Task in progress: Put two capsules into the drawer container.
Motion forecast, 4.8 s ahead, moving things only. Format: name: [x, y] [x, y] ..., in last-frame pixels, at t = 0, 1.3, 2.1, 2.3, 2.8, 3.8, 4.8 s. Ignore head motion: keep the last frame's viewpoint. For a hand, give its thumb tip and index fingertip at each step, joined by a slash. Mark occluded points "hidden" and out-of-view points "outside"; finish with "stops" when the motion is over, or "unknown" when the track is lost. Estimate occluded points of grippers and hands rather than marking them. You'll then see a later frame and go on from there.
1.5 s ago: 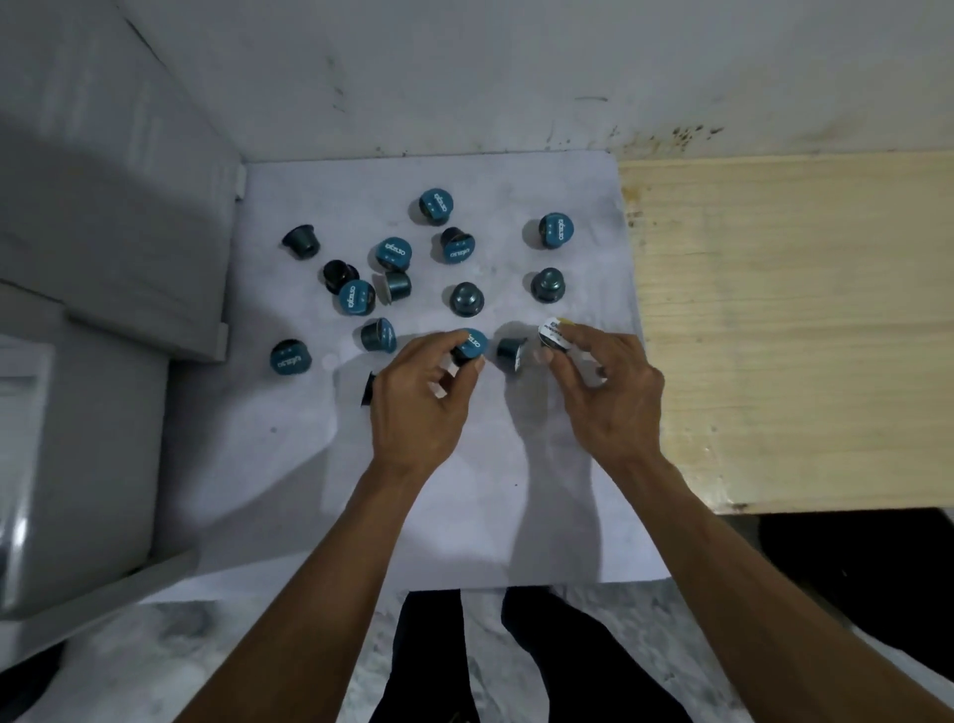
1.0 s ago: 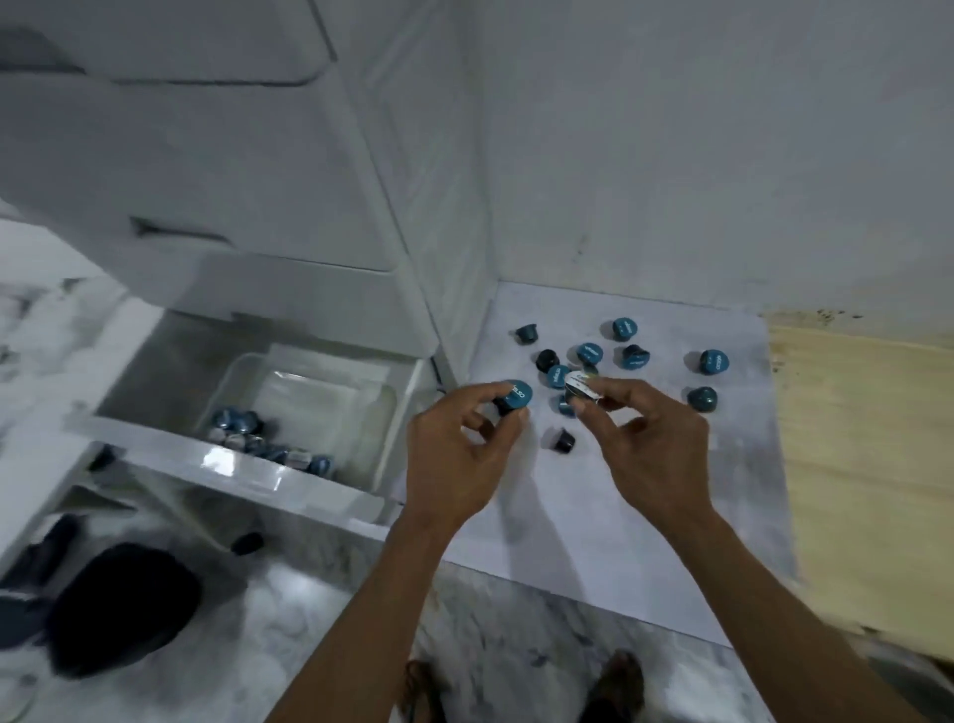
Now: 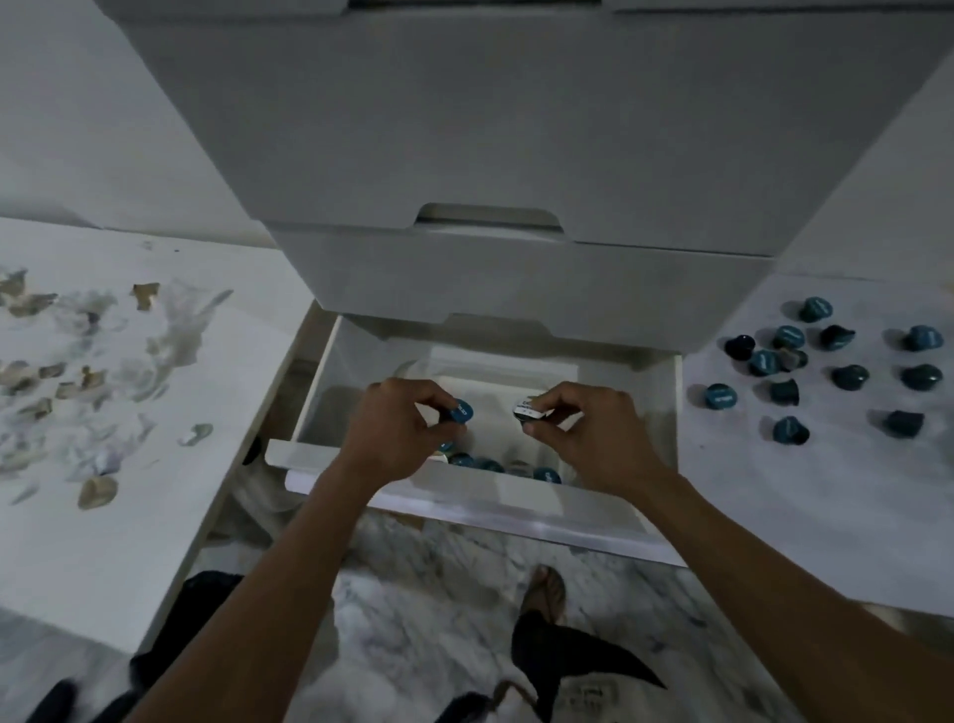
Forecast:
blue-lidded coffee capsule: [459, 411] [471, 432] [467, 442] stops
white-lidded coffee capsule: [529, 411] [505, 434] [493, 445] stops
left hand: [459, 426]/[456, 410] [466, 436]/[464, 421] [465, 427]/[466, 415] [466, 410]/[466, 394] [506, 409]/[498, 385] [888, 445]/[854, 433] [827, 430]/[806, 424]
right hand: [528, 428]/[533, 413] [518, 442]/[506, 430] [498, 442]/[494, 435] [502, 424]/[496, 406] [541, 403]/[555, 375] outside [908, 439]/[905, 412]

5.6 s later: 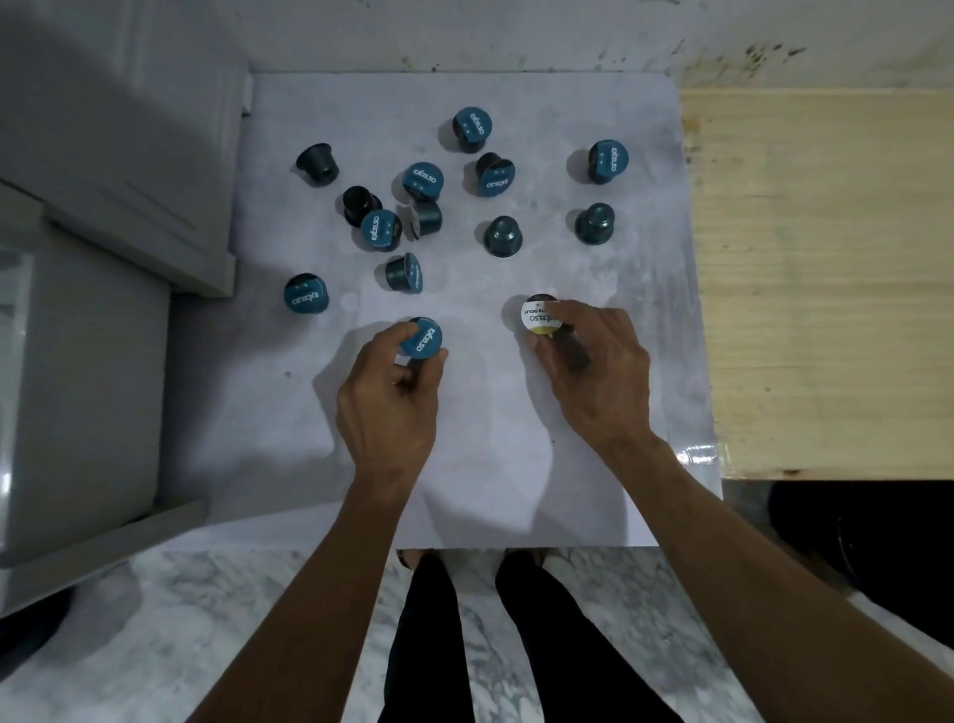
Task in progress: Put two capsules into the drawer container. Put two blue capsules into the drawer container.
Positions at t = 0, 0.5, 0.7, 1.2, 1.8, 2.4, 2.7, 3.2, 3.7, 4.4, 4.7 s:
blue-lidded coffee capsule: [420, 338] [404, 350] [337, 370] outside outside outside outside outside outside stops
white-lidded coffee capsule: [541, 315] [533, 322] [483, 333] outside outside outside outside outside outside stops
left hand: [440, 345]/[414, 325] [422, 365]/[399, 342] [354, 389]/[326, 364] outside outside outside outside outside outside outside outside
right hand: [542, 331]/[554, 308] [528, 347]/[547, 327] [475, 356]/[491, 333] outside outside outside outside outside outside outside outside

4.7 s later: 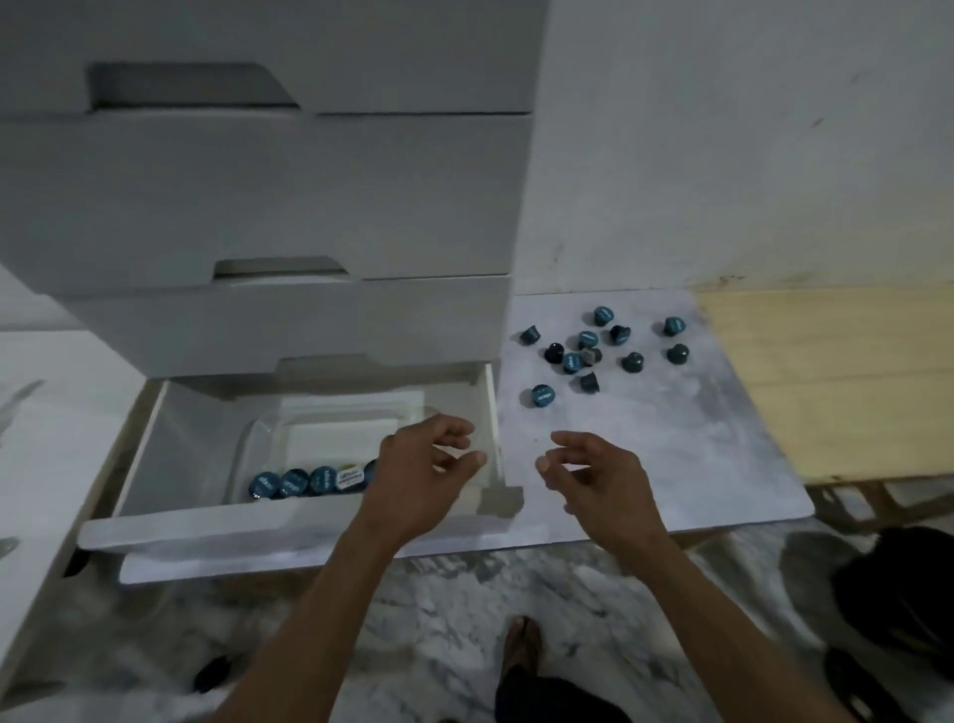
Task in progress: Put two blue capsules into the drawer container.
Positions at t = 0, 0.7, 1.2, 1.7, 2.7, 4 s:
blue-lidded coffee capsule: [543, 395] [543, 395] [542, 394] [537, 397] [566, 377] [253, 446]
blue-lidded coffee capsule: [589, 383] [589, 383] [590, 380] [591, 389] [618, 370] [322, 435]
left hand: [482, 453]/[474, 433] [576, 392]/[571, 378] [565, 388]/[532, 378] [560, 396]/[541, 389] [582, 384]/[570, 368] [248, 452]/[248, 432]
right hand: [540, 460]/[551, 440] [644, 373]/[648, 370] [588, 367]/[599, 366] [590, 396]/[594, 374] [624, 378]/[626, 364] [319, 445]/[318, 429]

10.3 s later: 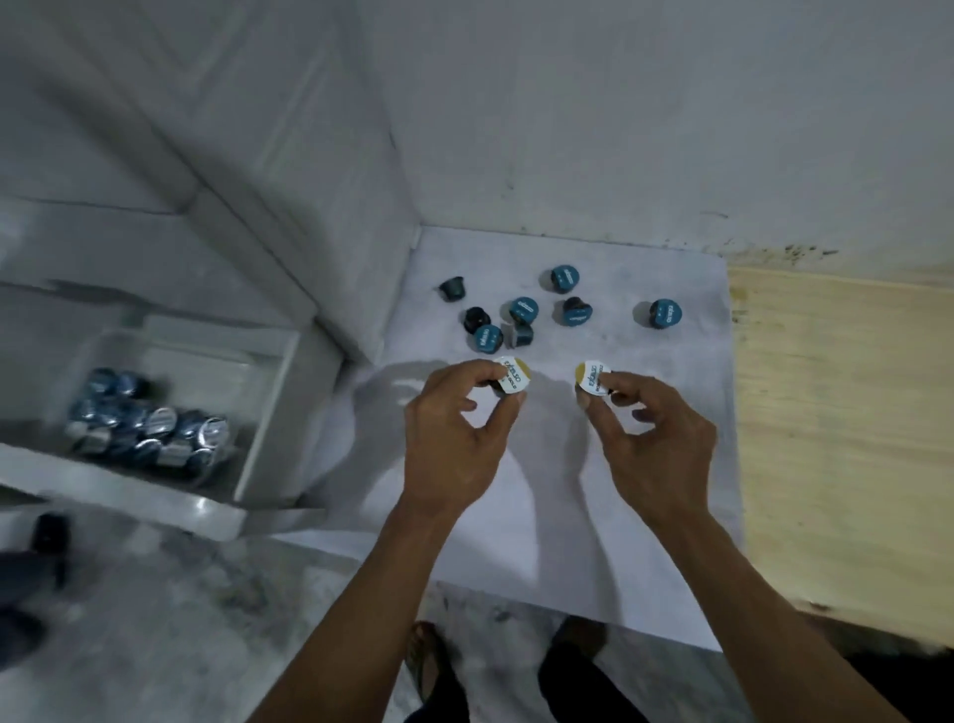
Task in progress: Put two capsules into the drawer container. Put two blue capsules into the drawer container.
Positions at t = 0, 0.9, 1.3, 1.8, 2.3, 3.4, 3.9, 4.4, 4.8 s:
white-lidded coffee capsule: [510, 376] outside [61, 363] [133, 366] [131, 380] hidden [136, 389] stops
white-lidded coffee capsule: [592, 377] [56, 435] [137, 378] [175, 375] [175, 384] [168, 393] stops
left hand: [520, 394]/[507, 368] outside [62, 380]/[59, 363] [132, 382]/[132, 368] [126, 389]/[137, 375] [101, 374]/[105, 348] [107, 446]/[104, 412] [431, 429]/[433, 387] [589, 335]/[573, 310]
right hand: [586, 398]/[605, 376] [55, 465]/[57, 443] [131, 392]/[141, 382] [173, 387]/[172, 375] [186, 398]/[174, 384] [126, 374]/[160, 337] [120, 461]/[172, 410] [524, 475]/[575, 426] [710, 354]/[730, 328]

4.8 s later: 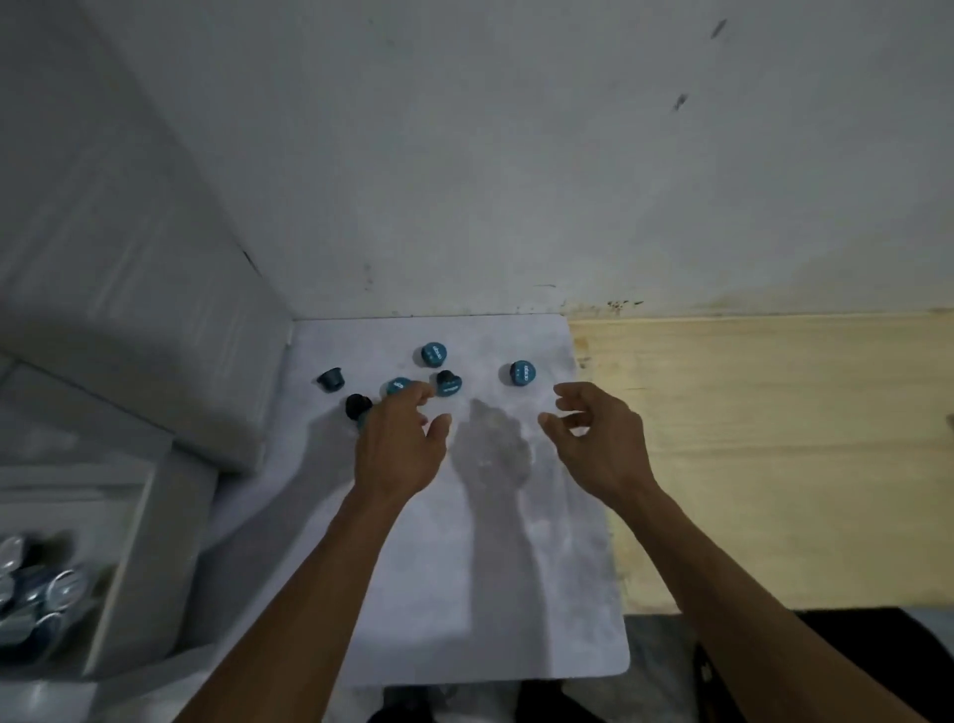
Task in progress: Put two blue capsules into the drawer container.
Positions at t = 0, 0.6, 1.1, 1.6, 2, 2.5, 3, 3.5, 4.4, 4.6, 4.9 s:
blue-lidded coffee capsule: [449, 383] [453, 378] [459, 376] [466, 376] [423, 415] outside outside [1, 539] [47, 534] [46, 538] [45, 546]
blue-lidded coffee capsule: [522, 373] [522, 375] [519, 372] [521, 375] [497, 398] [136, 565] outside [45, 539] [68, 538] [70, 537] [73, 544]
left hand: [448, 414]/[433, 392] [449, 371]/[445, 367] [472, 388]/[456, 366] [476, 379]/[462, 373] [437, 426]/[422, 409] outside outside outside/[1, 531] [33, 555]/[32, 537] [33, 548]/[36, 537] [33, 543]/[32, 534]
right hand: [543, 415]/[557, 389] [511, 378]/[516, 370] [517, 387]/[526, 370] [521, 388]/[530, 377] [493, 413]/[504, 395] [126, 600]/[139, 564] outside [35, 554]/[47, 538] [53, 551]/[66, 535] [49, 543]/[63, 534] [72, 545]/[69, 534]

